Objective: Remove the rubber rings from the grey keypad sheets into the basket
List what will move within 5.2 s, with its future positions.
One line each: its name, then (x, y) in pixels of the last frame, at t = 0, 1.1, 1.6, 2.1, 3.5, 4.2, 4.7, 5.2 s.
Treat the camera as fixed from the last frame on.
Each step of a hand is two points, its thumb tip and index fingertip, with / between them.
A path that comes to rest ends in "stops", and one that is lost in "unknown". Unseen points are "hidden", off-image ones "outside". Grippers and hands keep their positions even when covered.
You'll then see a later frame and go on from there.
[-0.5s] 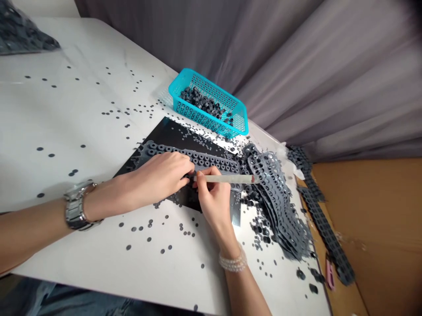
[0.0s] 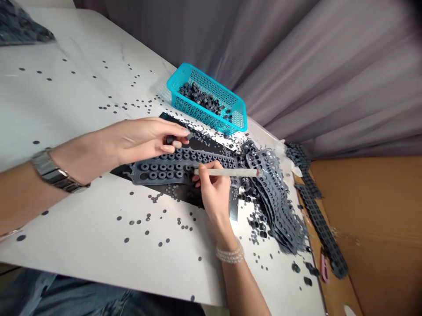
white-handled craft knife: (228, 172) (232, 171) (223, 171) (225, 166) (206, 202) (215, 171) (210, 169) (231, 168)
grey rubber keypad sheet: (186, 167) (186, 167) (194, 161) (186, 160) (186, 160) (185, 155) (184, 156) (183, 165)
handful of dark rubber rings: hidden (181, 151) (184, 166) (164, 137) hidden hidden hidden hidden
right hand: (202, 164)/(201, 175) (206, 160)/(205, 173) (197, 164)/(196, 174) (201, 157)/(199, 168) (192, 168)/(185, 154) (192, 163)/(182, 169) (187, 164)/(178, 171) (206, 157)/(198, 159)

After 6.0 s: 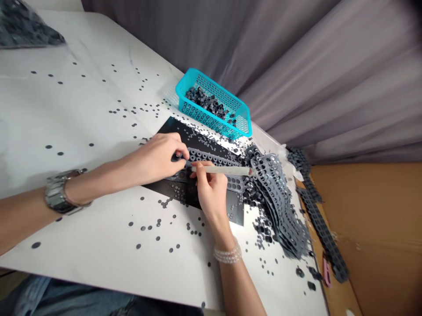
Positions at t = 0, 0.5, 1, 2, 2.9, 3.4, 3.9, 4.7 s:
white-handled craft knife: (223, 170) (218, 168) (234, 171) (331, 226) (216, 177) (210, 177) (223, 175) (217, 168)
handful of dark rubber rings: (177, 157) (176, 151) (175, 143) hidden hidden hidden hidden (154, 143)
left hand: (183, 160)/(187, 159) (185, 164)/(184, 170) (185, 140)/(184, 141) (284, 162)/(281, 150) (174, 172)/(176, 176) (177, 171)/(174, 177) unknown
right hand: (200, 162)/(191, 167) (196, 164)/(188, 168) (210, 160)/(200, 162) (313, 184)/(306, 177) (192, 168)/(182, 175) (188, 170)/(178, 178) (198, 164)/(189, 168) (194, 160)/(185, 166)

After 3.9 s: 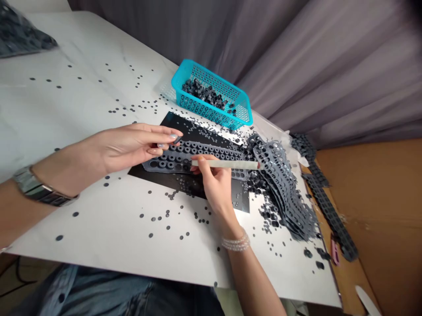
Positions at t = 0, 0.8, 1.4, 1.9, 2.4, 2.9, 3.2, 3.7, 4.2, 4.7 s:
white-handled craft knife: (226, 164) (218, 158) (213, 158) (226, 157) (210, 160) (207, 161) (210, 159) (225, 157) (212, 157) (203, 157)
grey rubber keypad sheet: (189, 158) (189, 158) (192, 152) (189, 158) (189, 151) (192, 152) (192, 154) (192, 154) (193, 148) (197, 152)
handful of dark rubber rings: hidden (155, 138) (158, 136) (160, 134) (162, 158) (152, 143) (145, 132) (154, 147) (153, 143) (153, 142)
right hand: (200, 156)/(191, 160) (195, 153)/(187, 159) (191, 154)/(182, 162) (201, 149)/(191, 154) (185, 157)/(177, 165) (182, 159)/(177, 167) (184, 157)/(179, 165) (200, 148)/(193, 155) (186, 151)/(180, 159) (182, 153)/(175, 158)

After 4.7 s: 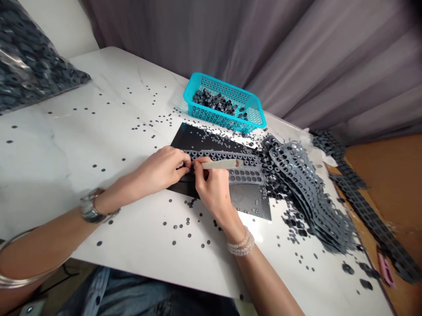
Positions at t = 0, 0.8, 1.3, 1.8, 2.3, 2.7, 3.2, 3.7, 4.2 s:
white-handled craft knife: (218, 164) (238, 165) (238, 168) (221, 184) (282, 173) (228, 175) (219, 179) (217, 184) (227, 176)
handful of dark rubber rings: (171, 154) (170, 154) (171, 155) (175, 168) (171, 161) (173, 169) (174, 169) (167, 164) (159, 157)
left hand: (186, 166)/(187, 172) (184, 144)/(182, 142) (186, 145)/(183, 145) (195, 157)/(194, 162) (179, 165)/(183, 166) (178, 174)/(183, 172) (178, 174)/(183, 172) (178, 173)/(180, 176) (178, 149)/(176, 149)
right hand: (198, 162)/(191, 167) (211, 156)/(204, 160) (211, 155)/(203, 156) (210, 157)/(203, 157) (276, 147)/(252, 147) (200, 159)/(193, 168) (189, 167)/(188, 179) (187, 170)/(187, 181) (195, 162)/(194, 174)

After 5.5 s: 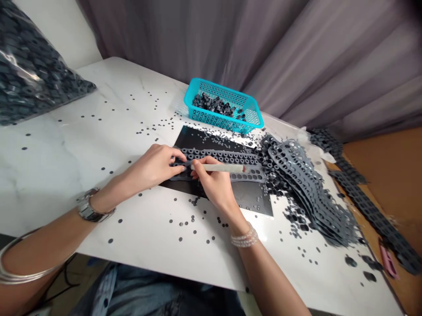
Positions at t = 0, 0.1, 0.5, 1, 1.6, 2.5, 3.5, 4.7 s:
white-handled craft knife: (220, 168) (218, 168) (214, 168) (220, 166) (216, 174) (213, 177) (283, 168) (211, 165)
handful of dark rubber rings: (176, 162) (177, 162) (172, 161) (173, 160) (172, 157) (166, 143) (164, 153) (171, 166)
left hand: (184, 165)/(186, 161) (183, 166)/(187, 163) (185, 167)/(184, 171) (183, 164)/(183, 165) (182, 161)/(182, 164) (183, 146)/(180, 149) (177, 144)/(185, 145) (176, 168)/(177, 164)
right hand: (193, 159)/(195, 171) (193, 159)/(194, 171) (191, 160)/(193, 171) (194, 159)/(195, 170) (188, 165)/(188, 173) (188, 169)/(186, 176) (270, 151)/(265, 155) (185, 159)/(184, 171)

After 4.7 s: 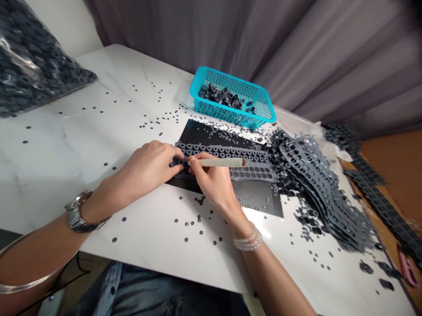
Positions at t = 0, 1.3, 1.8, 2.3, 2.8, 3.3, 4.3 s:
white-handled craft knife: (218, 162) (251, 160) (260, 160) (353, 181) (360, 182) (280, 154) (288, 164)
grey rubber keypad sheet: (222, 159) (219, 162) (219, 162) (219, 162) (219, 162) (216, 158) (191, 154)
handful of dark rubber rings: (175, 162) (166, 144) (172, 149) (243, 126) hidden hidden hidden
left hand: (181, 164)/(182, 160) (178, 136)/(178, 133) (188, 140)/(187, 139) (260, 117)/(264, 118) (257, 44)/(231, 57) (218, 178)/(229, 159) (248, 162)/(247, 164)
right hand: (191, 156)/(189, 168) (222, 145)/(215, 152) (237, 142)/(227, 149) (335, 142)/(319, 140) (343, 140)/(323, 139) (271, 139)/(261, 145) (266, 157)/(264, 163)

